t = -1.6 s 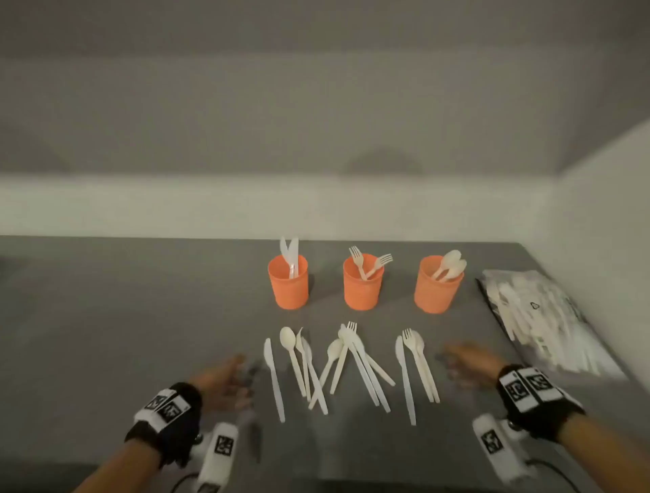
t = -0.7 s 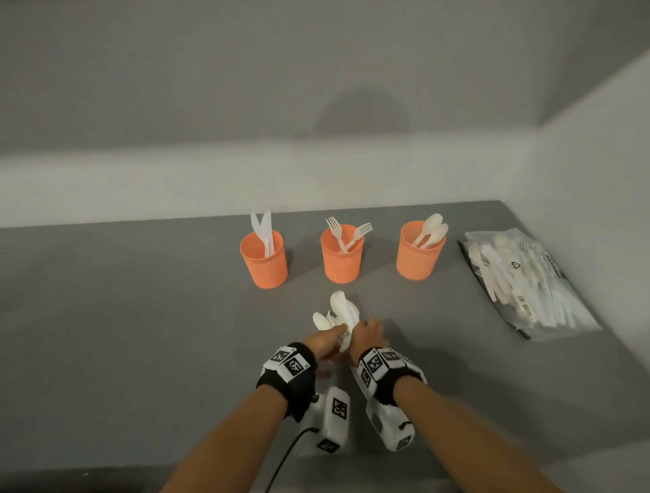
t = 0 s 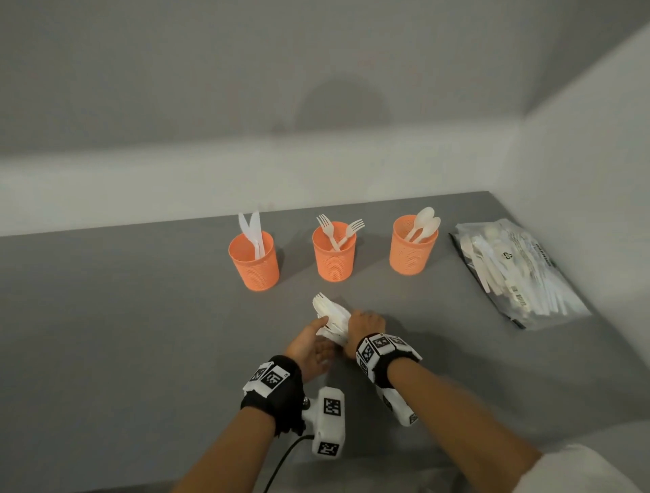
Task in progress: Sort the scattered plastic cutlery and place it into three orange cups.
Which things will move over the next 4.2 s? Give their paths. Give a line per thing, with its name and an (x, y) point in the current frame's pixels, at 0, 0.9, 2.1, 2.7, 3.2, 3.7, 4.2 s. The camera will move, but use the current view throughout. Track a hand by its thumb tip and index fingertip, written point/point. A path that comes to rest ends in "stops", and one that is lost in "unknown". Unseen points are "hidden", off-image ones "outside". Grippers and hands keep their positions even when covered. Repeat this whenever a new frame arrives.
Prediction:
bunch of white plastic cutlery: (333, 318) (371, 261) (336, 252) (340, 248) (324, 254) (331, 252) (329, 254)
bunch of white plastic knives: hidden hidden hidden hidden hidden (272, 242) (294, 246)
left hand: (330, 320)/(337, 340) (338, 307)/(366, 325) (350, 293)/(352, 285) (314, 261)/(306, 264) (323, 241)/(310, 243) (274, 217)/(282, 224) (306, 237)/(313, 244)
right hand: (349, 345)/(358, 320) (344, 266)/(350, 271) (311, 262)/(314, 260) (321, 257)/(324, 258) (304, 266)/(306, 251) (313, 247)/(313, 252) (313, 252)/(308, 257)

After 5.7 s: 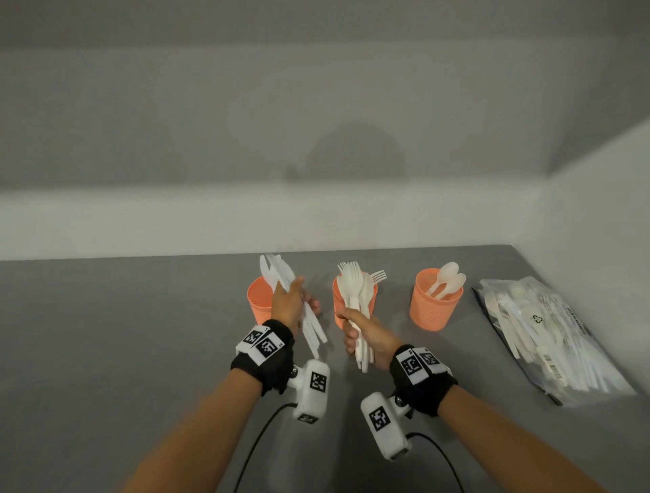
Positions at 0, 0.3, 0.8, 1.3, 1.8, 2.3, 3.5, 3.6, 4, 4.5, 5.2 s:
bunch of white plastic cutlery: (357, 310) (342, 313) (337, 310) (356, 311) (344, 305) (343, 297) (342, 290) (342, 291) (338, 301) (346, 310) (354, 311)
bunch of white plastic knives: (298, 303) (315, 307) (316, 287) (302, 301) (307, 285) (304, 282) (270, 261) (266, 278) stops
left hand: (301, 278)/(305, 283) (334, 279)/(347, 305) (344, 291)/(338, 286) (306, 281)/(315, 289) (325, 276)/(327, 282) (321, 281)/(323, 286) (282, 238)/(278, 239) (302, 244)/(296, 245) (330, 272)/(327, 267) (329, 273)/(344, 281) (309, 266)/(325, 270)
right hand: (338, 308)/(345, 321) (320, 310)/(327, 322) (317, 324)/(314, 318) (340, 302)/(328, 298) (326, 304)/(320, 303) (327, 293)/(322, 288) (324, 288)/(330, 294) (324, 292)/(328, 292) (324, 310)/(325, 298) (330, 300)/(329, 309) (342, 295)/(332, 308)

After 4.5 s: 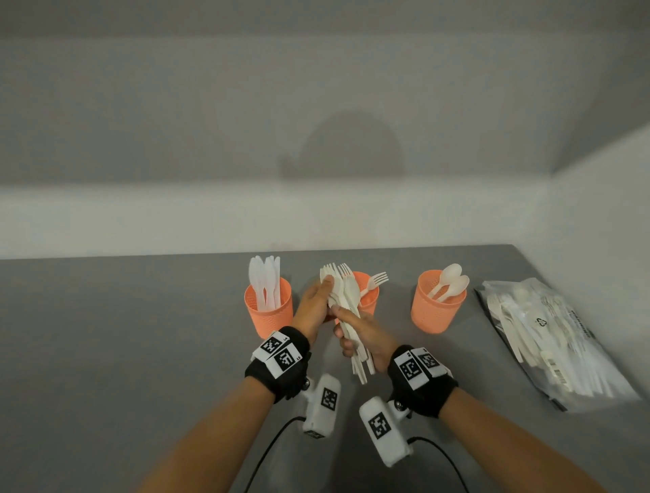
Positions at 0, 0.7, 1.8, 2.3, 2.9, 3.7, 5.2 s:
bunch of white plastic cutlery: (347, 315) (356, 316) (361, 317) (351, 303) (366, 292) (368, 310) (460, 247)
bunch of white plastic forks: hidden (326, 290) (308, 276) (314, 305) (340, 289) (316, 292) (335, 256)
left hand: (330, 277)/(345, 284) (309, 269)/(326, 273) (319, 263)/(314, 262) (316, 276)/(331, 293) (367, 288)/(366, 293) (339, 265)/(330, 283) (345, 227)/(349, 253)
right hand: (331, 305)/(330, 314) (343, 300)/(333, 313) (347, 294)/(345, 307) (340, 295)/(335, 288) (353, 291)/(357, 284) (361, 294)/(355, 305) (442, 232)/(446, 250)

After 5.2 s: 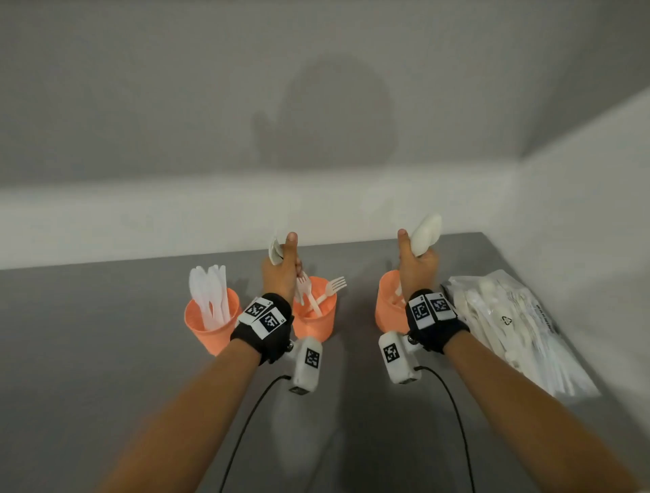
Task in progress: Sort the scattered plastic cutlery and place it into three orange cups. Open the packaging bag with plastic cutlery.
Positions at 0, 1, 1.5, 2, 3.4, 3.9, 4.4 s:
bunch of white plastic cutlery: (421, 247) (406, 286) stops
bunch of white plastic forks: (284, 264) (304, 294) stops
left hand: (291, 232)/(296, 262) (323, 280)/(326, 270) unknown
right hand: (401, 232)/(404, 253) (424, 261)/(415, 255) unknown

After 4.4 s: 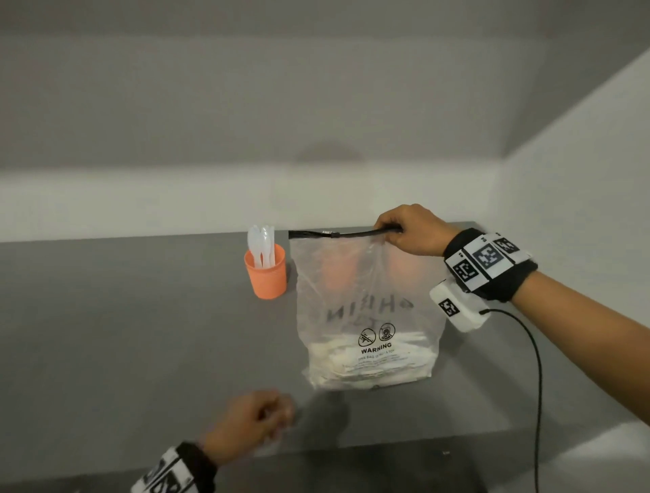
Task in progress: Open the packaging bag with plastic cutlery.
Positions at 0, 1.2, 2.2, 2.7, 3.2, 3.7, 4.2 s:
clear zip bag of cutlery: hidden (373, 305) (377, 324) (377, 319) (377, 322) (377, 328) (377, 328)

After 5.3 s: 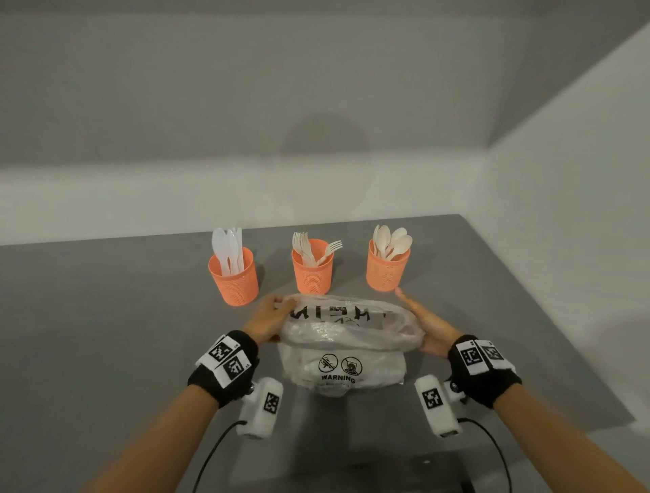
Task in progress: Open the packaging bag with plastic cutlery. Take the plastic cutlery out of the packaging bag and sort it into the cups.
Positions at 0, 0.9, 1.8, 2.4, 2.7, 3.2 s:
left hand: (297, 296)/(295, 305) (312, 319)/(284, 340) (283, 303)/(305, 325) (297, 301)/(293, 323) (296, 298)/(290, 300) (298, 342)/(301, 314)
right hand: (388, 291)/(373, 310) (386, 317)/(399, 343) (369, 311)/(369, 313) (362, 310)/(377, 309) (383, 308)/(382, 307) (337, 353)/(323, 356)

